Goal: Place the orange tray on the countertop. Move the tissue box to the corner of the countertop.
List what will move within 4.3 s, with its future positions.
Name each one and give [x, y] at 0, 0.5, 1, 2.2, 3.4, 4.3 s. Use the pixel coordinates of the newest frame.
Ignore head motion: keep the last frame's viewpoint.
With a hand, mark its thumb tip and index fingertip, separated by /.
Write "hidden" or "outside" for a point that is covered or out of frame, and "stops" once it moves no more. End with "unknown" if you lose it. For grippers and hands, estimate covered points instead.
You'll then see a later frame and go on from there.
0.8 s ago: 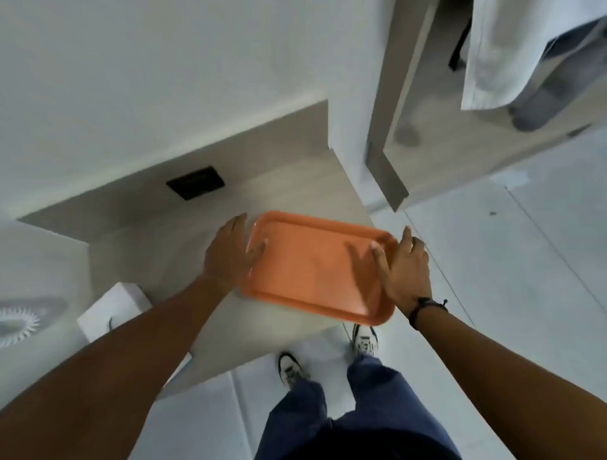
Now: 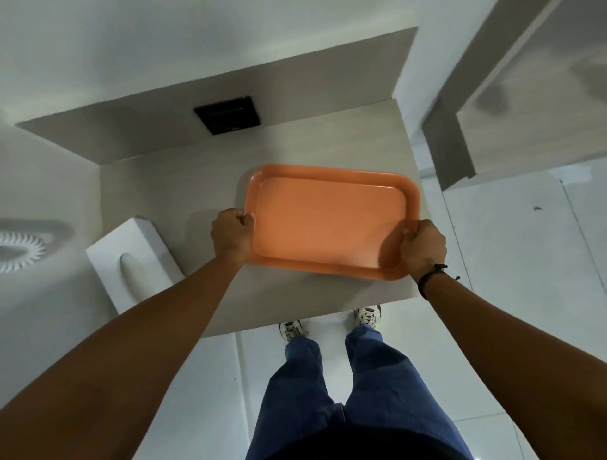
orange tray: [332, 221] [280, 191] [274, 185] [269, 168] [265, 173] [265, 173]
white tissue box: [138, 273] [138, 273] [138, 273] [138, 273] [122, 271] [106, 212]
left hand: [247, 216]/[249, 229] [200, 208]/[206, 219] [238, 230]/[213, 209] [239, 227]/[213, 210] [163, 265]/[107, 273] [143, 218]/[89, 207]
right hand: [412, 230]/[413, 231] [357, 179]/[360, 178] [322, 206]/[338, 182] [316, 207]/[324, 181] [223, 295]/[210, 252] [221, 293]/[208, 253]

